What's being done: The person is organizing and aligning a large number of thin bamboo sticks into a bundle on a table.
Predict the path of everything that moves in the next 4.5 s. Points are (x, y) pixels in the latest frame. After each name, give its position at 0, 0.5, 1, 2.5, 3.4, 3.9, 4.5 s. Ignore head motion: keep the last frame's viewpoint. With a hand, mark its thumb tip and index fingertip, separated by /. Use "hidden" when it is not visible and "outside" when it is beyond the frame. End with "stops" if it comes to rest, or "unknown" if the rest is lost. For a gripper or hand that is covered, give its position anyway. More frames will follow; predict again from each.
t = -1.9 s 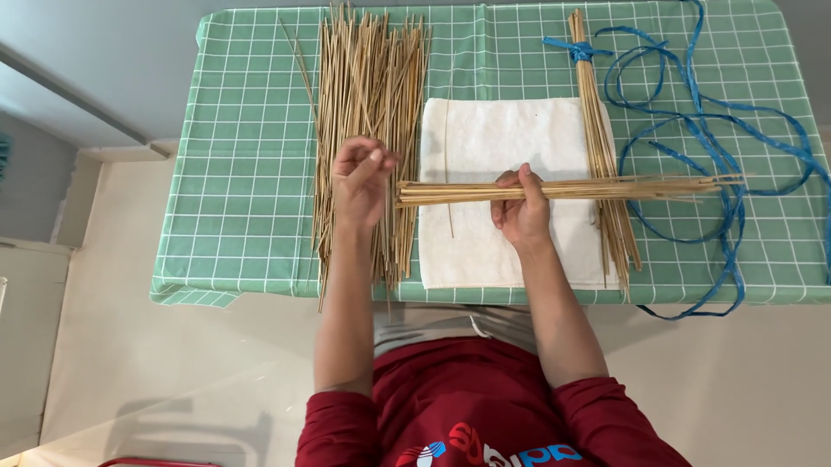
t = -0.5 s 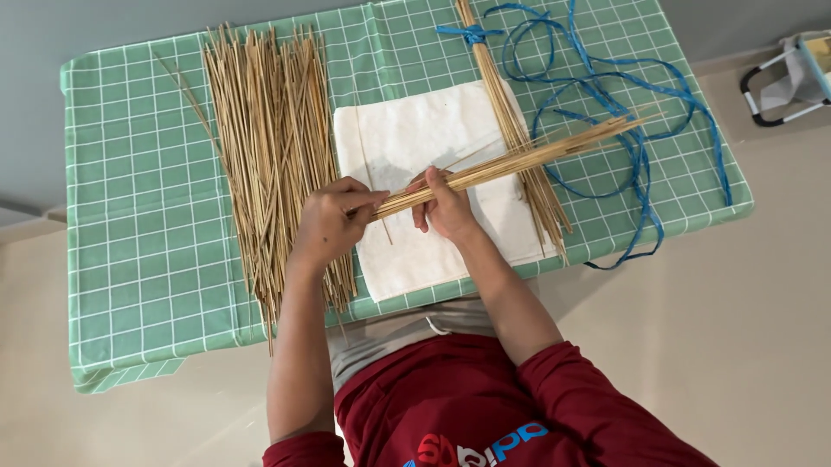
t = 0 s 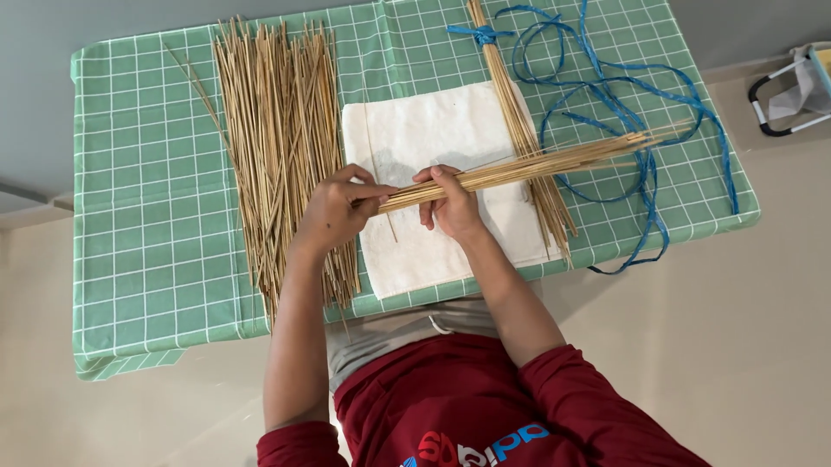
untied bundle of bamboo sticks: (522, 170) (495, 176) (494, 181) (483, 180) stops
left hand: (379, 195)/(392, 186) (339, 186)/(328, 160) (317, 184)/(349, 201) (306, 201)/(343, 209) (309, 196)/(339, 212) (306, 204)/(339, 204) (317, 195)/(349, 177)
right hand: (437, 171)/(416, 181) (458, 161)/(437, 172) (453, 164)/(433, 178) (442, 169)/(426, 179) (443, 171)/(414, 181) (449, 164)/(417, 178) (457, 163)/(430, 179)

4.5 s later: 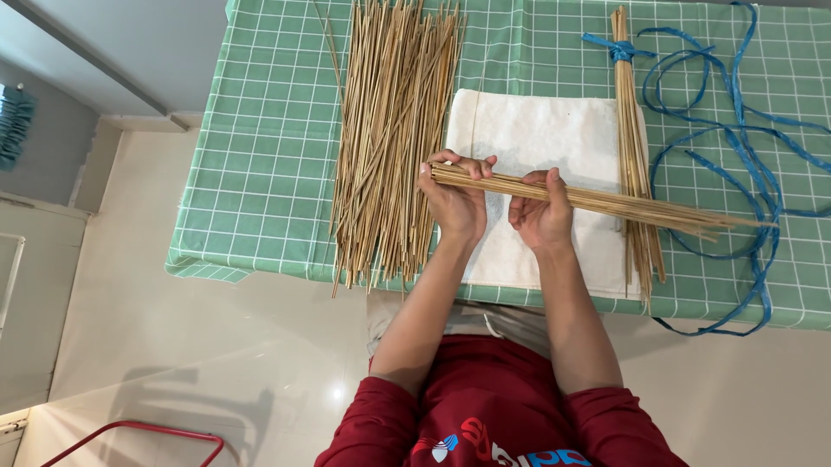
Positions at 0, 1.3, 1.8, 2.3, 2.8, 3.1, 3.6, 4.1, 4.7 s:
untied bundle of bamboo sticks: (590, 200) (600, 197) (598, 197) (598, 198) (598, 198) (597, 194) (631, 201) (652, 206) (596, 204)
single thin bamboo stick: hidden hidden hidden hidden hidden (411, 120) (508, 185) (525, 188) (530, 181)
left hand: (419, 166)/(453, 158) (405, 141)/(403, 150) (403, 122)/(403, 133) (405, 127)/(397, 126) (416, 135)/(416, 145) (416, 107)/(433, 91) (491, 183)/(496, 178) (501, 193)/(507, 192) (387, 173)/(410, 149)
right hand: (558, 173)/(526, 181) (555, 176)/(527, 184) (554, 177)/(527, 186) (553, 176)/(526, 186) (554, 177)/(527, 187) (552, 177)/(524, 188) (529, 184)/(506, 192) (529, 183)/(507, 196) (550, 176)/(529, 184)

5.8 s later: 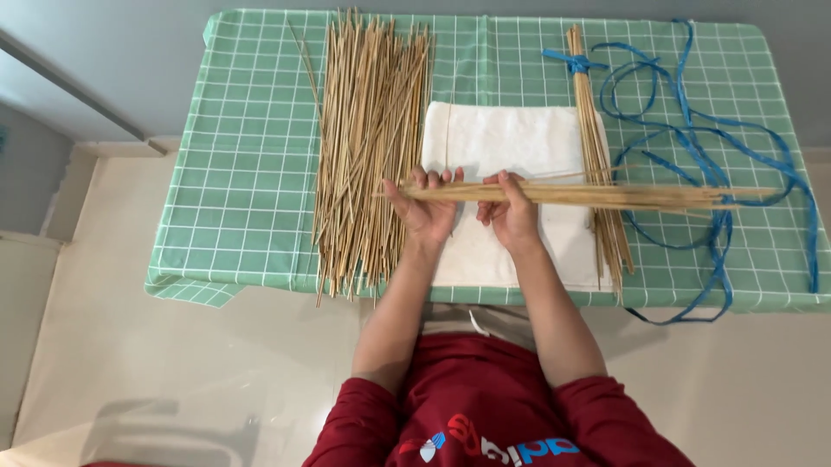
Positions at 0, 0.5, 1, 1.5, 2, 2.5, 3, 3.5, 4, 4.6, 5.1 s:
left hand: (377, 183)/(420, 188) (361, 194)/(413, 199) (372, 186)/(415, 206) (390, 187)/(415, 199) (398, 185)/(415, 193) (400, 186)/(416, 197) (404, 187)/(418, 192) (412, 188)/(424, 182) (384, 183)/(407, 204) (368, 185)/(392, 207) (391, 183)/(418, 209)
right hand: (504, 172)/(488, 178) (504, 174)/(486, 181) (506, 174)/(487, 182) (506, 173)/(486, 180) (500, 173)/(483, 180) (501, 172)/(484, 180) (504, 169)/(487, 177) (509, 168)/(491, 175) (488, 179)/(471, 186) (541, 180)/(511, 172) (551, 172)/(538, 211)

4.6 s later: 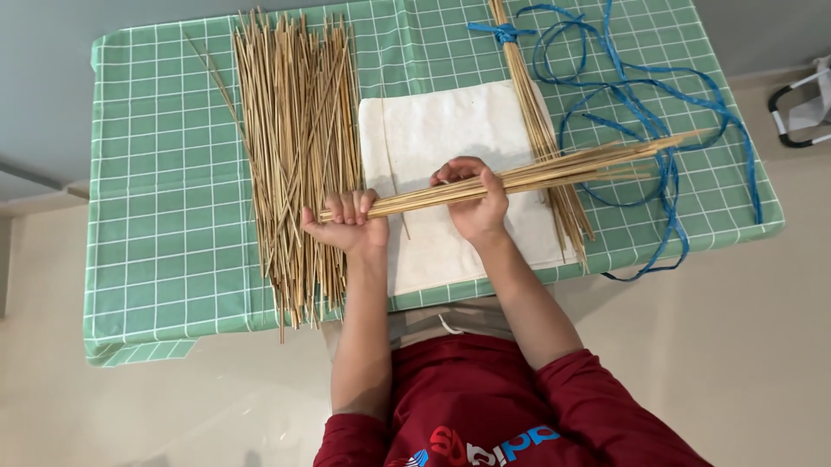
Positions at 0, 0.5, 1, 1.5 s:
untied bundle of bamboo sticks: (504, 183) (510, 184) (511, 187) (487, 201)
left hand: (306, 207)/(337, 225) (329, 200)/(364, 221) (339, 193)/(364, 222) (296, 200)/(335, 229)
right hand: (486, 167)/(454, 163) (495, 157)/(490, 199) (484, 168)/(493, 203) (441, 201)/(413, 199)

